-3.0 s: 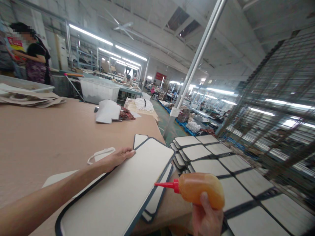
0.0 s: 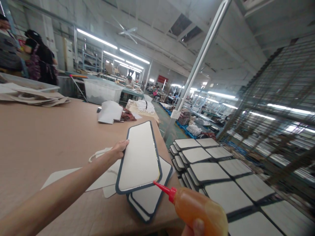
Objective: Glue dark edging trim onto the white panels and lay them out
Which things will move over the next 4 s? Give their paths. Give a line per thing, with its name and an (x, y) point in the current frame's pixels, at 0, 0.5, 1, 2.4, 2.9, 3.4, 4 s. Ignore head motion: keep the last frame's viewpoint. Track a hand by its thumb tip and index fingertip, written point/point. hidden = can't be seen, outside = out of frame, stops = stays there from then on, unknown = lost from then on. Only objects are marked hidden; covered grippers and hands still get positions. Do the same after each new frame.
glue squeeze bottle with red nozzle: (198, 211) (194, 189) (157, 181) hidden (205, 172) (209, 172) (212, 181)
white panel with dark edging: (140, 155) (143, 154) (146, 152) (128, 165) (110, 178) (108, 187) (106, 199)
right hand: (191, 208)/(198, 202) (202, 193)/(195, 185) (164, 184)/(158, 177) unknown

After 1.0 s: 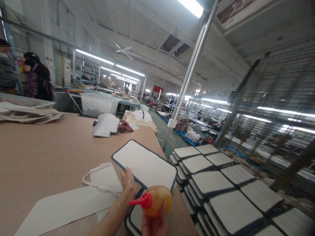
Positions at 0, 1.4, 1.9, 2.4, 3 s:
glue squeeze bottle with red nozzle: (156, 201) hidden (206, 186) (210, 186) (214, 196)
white panel with dark edging: (144, 167) (124, 184) (103, 203) (101, 215) (98, 232)
left hand: (128, 167)/(129, 165) (127, 170)/(135, 164) (115, 179)/(128, 169) unknown

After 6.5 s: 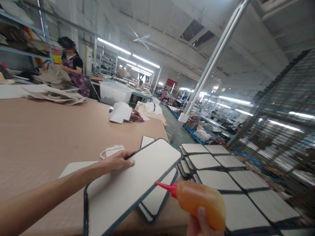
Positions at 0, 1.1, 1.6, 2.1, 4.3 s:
glue squeeze bottle with red nozzle: (199, 203) hidden hidden hidden (173, 181)
white panel with dark edging: (133, 182) (140, 171) (142, 166) (140, 160) (114, 191)
left hand: (137, 165)/(143, 160) (142, 157)/(144, 154) (142, 155)/(144, 151) (139, 151)/(141, 147) (105, 177)/(119, 156)

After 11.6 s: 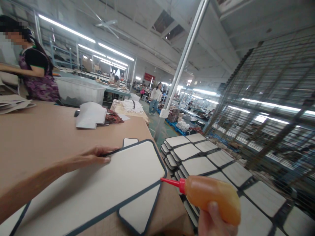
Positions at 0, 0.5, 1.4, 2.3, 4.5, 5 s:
glue squeeze bottle with red nozzle: (211, 196) (204, 194) (196, 194) (190, 197) (178, 199) (187, 187)
white panel with dark edging: (98, 189) (104, 192) (113, 191) (125, 183) (132, 153) (126, 144)
left hand: (112, 159)/(122, 150) (115, 162)/(125, 152) (123, 159)/(130, 148) (131, 154)/(135, 144) (120, 146)/(121, 144) (115, 143)/(114, 140)
right hand: (210, 197)/(221, 189) (201, 194)/(214, 193) (196, 195)/(204, 188) (189, 200)/(196, 191) (176, 197)/(181, 187) (193, 191)/(188, 182)

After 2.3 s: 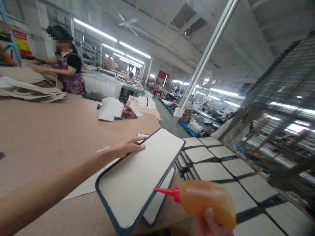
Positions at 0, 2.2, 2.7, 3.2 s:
glue squeeze bottle with red nozzle: (206, 201) (193, 200) (203, 190) (163, 180)
white panel with dark edging: (142, 174) (147, 148) (142, 139) (150, 144)
left hand: (149, 148)/(151, 140) (137, 140)/(139, 138) (132, 136)/(132, 134) (144, 149)/(142, 147)
right hand: (205, 203)/(212, 196) (192, 198)/(197, 189) (210, 196)/(205, 186) (173, 184)/(169, 175)

